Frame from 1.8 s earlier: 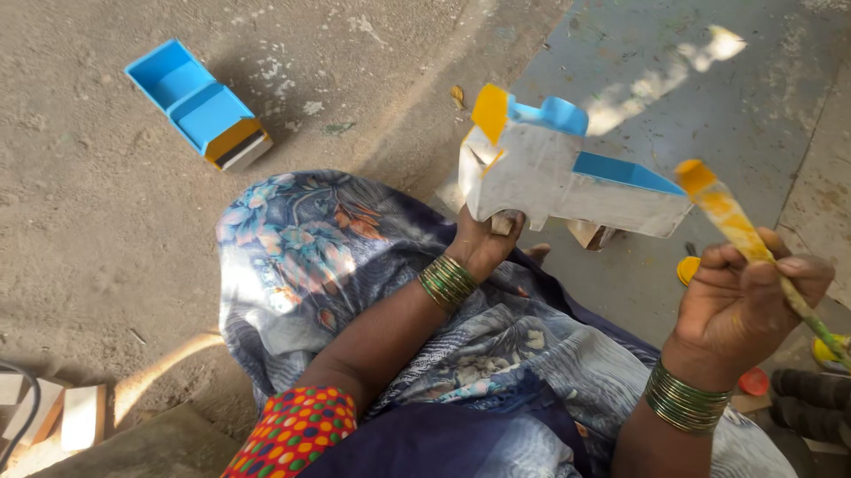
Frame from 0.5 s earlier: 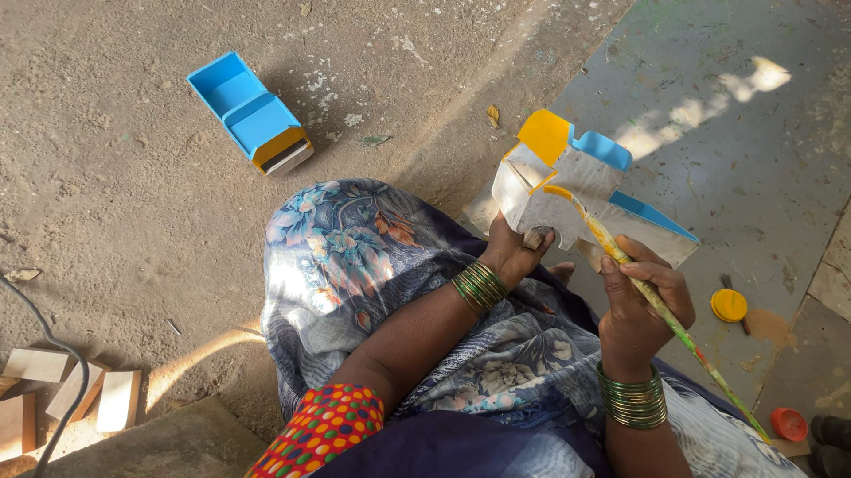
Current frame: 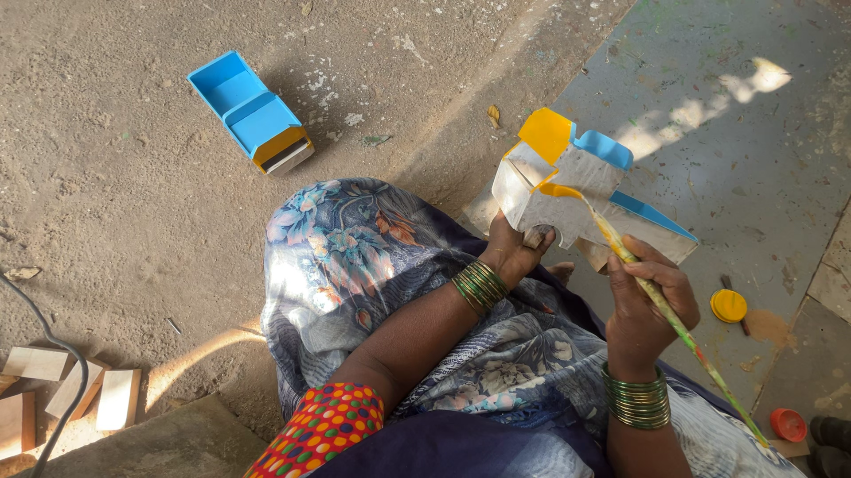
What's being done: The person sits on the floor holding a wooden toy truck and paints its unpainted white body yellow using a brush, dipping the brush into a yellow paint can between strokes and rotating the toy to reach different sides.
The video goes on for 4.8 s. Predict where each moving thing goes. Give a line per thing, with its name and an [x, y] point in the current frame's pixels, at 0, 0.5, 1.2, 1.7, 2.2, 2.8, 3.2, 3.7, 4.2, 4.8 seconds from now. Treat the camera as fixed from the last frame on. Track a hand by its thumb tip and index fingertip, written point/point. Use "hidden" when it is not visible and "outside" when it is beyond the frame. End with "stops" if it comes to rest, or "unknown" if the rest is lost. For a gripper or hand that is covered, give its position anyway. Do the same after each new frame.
long green and yellow paintbrush: [660, 308] [654, 314] [674, 321] [660, 326] [660, 327] [674, 326] [689, 327] [671, 331] [685, 328] [707, 329]
right hand: [612, 259]/[633, 265] [599, 264]/[621, 270] [622, 272]/[646, 277] [605, 275]/[629, 281] [608, 277]/[629, 283] [619, 271]/[637, 278] [634, 269]/[655, 274] [614, 277]/[636, 285] [629, 273]/[648, 280] [646, 271]/[668, 277]

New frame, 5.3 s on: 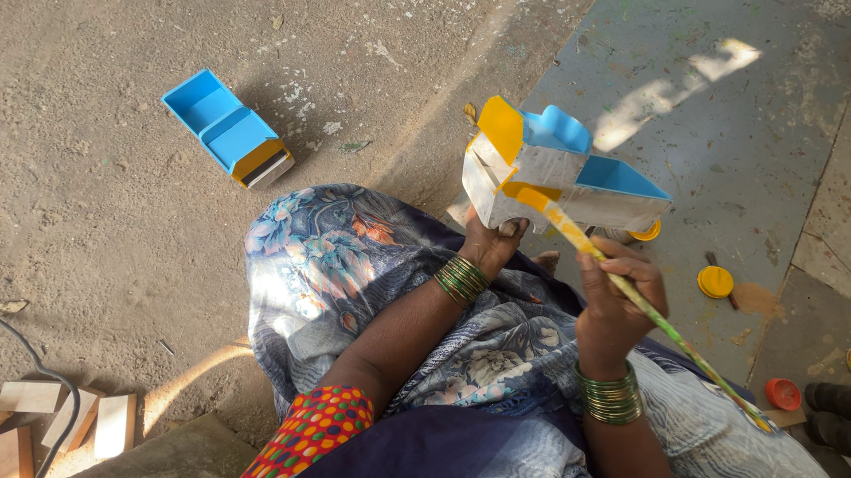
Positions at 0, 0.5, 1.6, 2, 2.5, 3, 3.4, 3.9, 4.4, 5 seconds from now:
white, blue and yellow wooden toy truck: [555, 174] [554, 173] [550, 172] [550, 171] [552, 171] [551, 170] [551, 164] [553, 165] [554, 163] [546, 157]
long green and yellow paintbrush: [644, 305] [651, 304] [661, 306] [687, 308] [691, 307] [700, 310] [647, 315] [629, 314] [616, 311] [625, 339]
left hand: [486, 193]/[507, 192] [482, 192]/[506, 190] [479, 190]/[502, 188] [480, 189]/[502, 187] [481, 189]/[504, 187] [485, 189]/[503, 185] [481, 183]/[499, 180] [482, 181]/[503, 179] [483, 181]/[503, 178] [503, 186]/[505, 169]
right hand: [586, 257]/[608, 263] [593, 252]/[613, 255] [603, 254]/[625, 261] [626, 252]/[648, 258] [628, 251]/[649, 257] [644, 252]/[665, 258] [608, 258]/[623, 265] [595, 256]/[605, 259] [587, 259]/[596, 260] [586, 272]/[597, 276]

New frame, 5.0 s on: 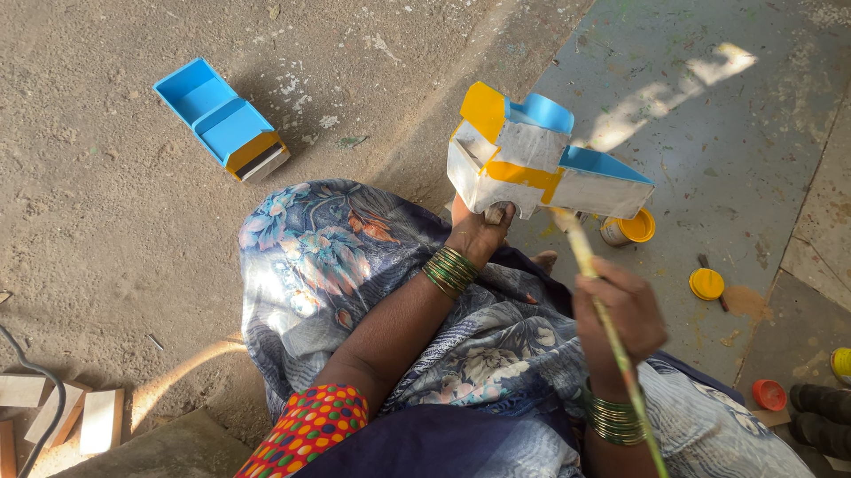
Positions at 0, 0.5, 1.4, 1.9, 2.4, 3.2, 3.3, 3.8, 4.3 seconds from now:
white, blue and yellow wooden toy truck: [539, 159] [537, 163] [506, 161] [520, 156] [528, 149] [536, 149] [537, 148] [547, 158] [549, 159]
long green and yellow paintbrush: [614, 343] [798, 229] [695, 228] [737, 235] [724, 272] [605, 302] [617, 305] [666, 301] [683, 295]
left hand: [495, 187]/[498, 170] [480, 179]/[491, 172] [445, 180]/[463, 175] [489, 200]/[484, 179] [473, 180]/[481, 165] [473, 180]/[486, 167] [470, 179]/[485, 166] [477, 180]/[497, 175] [478, 178]/[497, 172]
right hand: [577, 274]/[588, 279] [768, 226]/[782, 221] [666, 217]/[676, 215] [728, 225]/[738, 215] [678, 230]/[698, 238] [575, 256]/[579, 253] [582, 252]/[588, 250] [614, 236]/[631, 240] [624, 230]/[642, 235]

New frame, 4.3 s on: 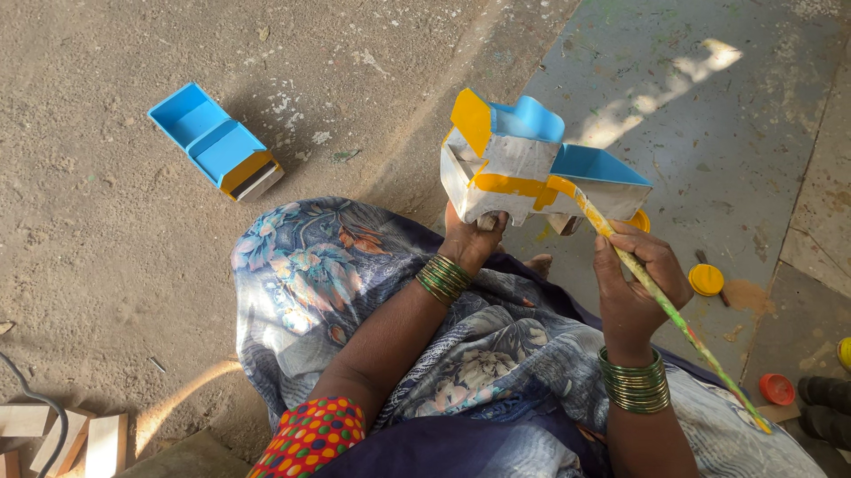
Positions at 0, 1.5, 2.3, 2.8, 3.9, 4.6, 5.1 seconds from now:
long green and yellow paintbrush: [662, 301] [689, 297] [701, 293] [660, 292] [594, 322] [677, 297] [584, 305]
left hand: [463, 187]/[483, 181] [459, 187]/[480, 183] [456, 187]/[475, 183] [460, 190]/[478, 182] [489, 195]/[485, 175] [457, 187]/[475, 177] [471, 191]/[483, 178]
right hand: [602, 238]/[619, 242] [631, 234]/[649, 236] [648, 230]/[665, 232] [603, 236]/[616, 237] [557, 271]/[563, 272] [634, 236]/[646, 245] [555, 241]/[565, 240]

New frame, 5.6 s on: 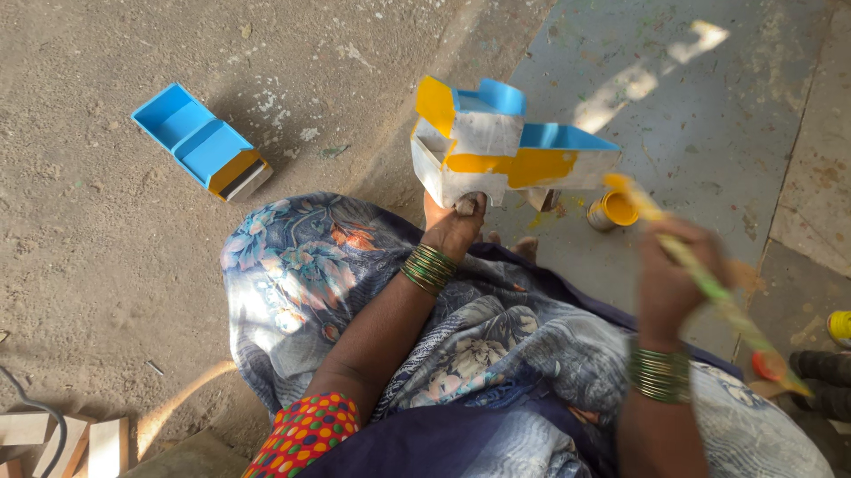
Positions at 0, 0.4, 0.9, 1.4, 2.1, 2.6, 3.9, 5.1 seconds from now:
white, blue and yellow wooden toy truck: [503, 146] [481, 137] [352, 141] [346, 105] [323, 118] [527, 96] [382, 133] [523, 99]
long green and yellow paintbrush: [709, 283] hidden hidden hidden [846, 276] [795, 261] [667, 248] [668, 230]
left hand: [448, 176]/[459, 168] [413, 175]/[429, 166] [326, 199]/[335, 207] [232, 198]/[244, 237] [260, 184]/[278, 173] [435, 133]/[470, 124] [359, 187]/[368, 177] [448, 149]/[466, 143]
right hand: [656, 226]/[663, 229] [751, 376]/[756, 378] [724, 395]/[721, 394] outside [827, 306]/[815, 287] [740, 228]/[757, 233] [640, 217]/[639, 227] [790, 456]/[789, 458]

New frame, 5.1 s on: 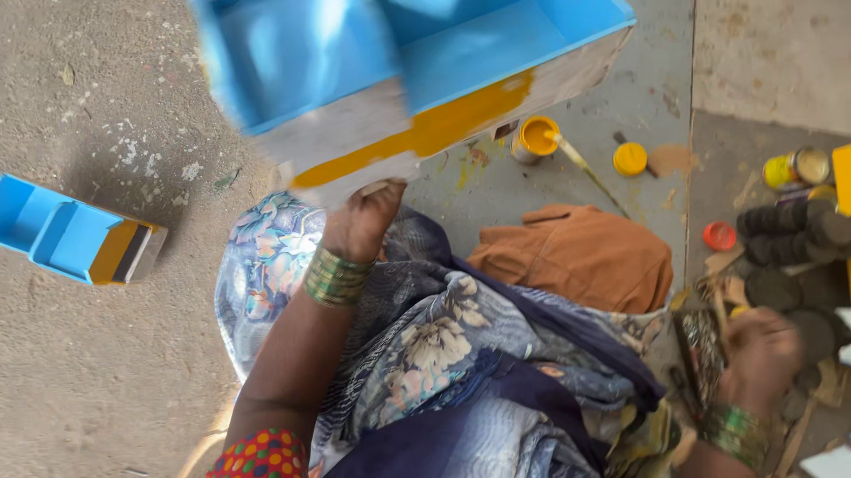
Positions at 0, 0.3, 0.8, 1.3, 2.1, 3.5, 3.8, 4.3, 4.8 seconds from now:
white, blue and yellow wooden toy truck: [399, 80] [418, 113] [420, 128] [419, 144] [417, 138] [413, 121] [409, 105] [418, 112] [418, 112]
long green and yellow paintbrush: [589, 173] [589, 173] [589, 173] [601, 168] [644, 121] [643, 135] [612, 141] [521, 152] [505, 187]
left hand: [345, 156]/[359, 145] [369, 152]/[376, 136] [409, 172]/[398, 152] [383, 162]/[391, 155] [410, 176]/[399, 153] [407, 166]/[394, 152] [368, 151]/[378, 139] [376, 153]/[384, 141] [375, 153]/[384, 143]
right hand: [734, 323]/[734, 325] [641, 137]/[634, 134] [600, 141]/[583, 157] [594, 143]/[584, 143] [584, 127]/[592, 120] [608, 123]/[615, 116] [587, 123]/[595, 118] [467, 140]/[480, 130] [454, 155]/[463, 147]

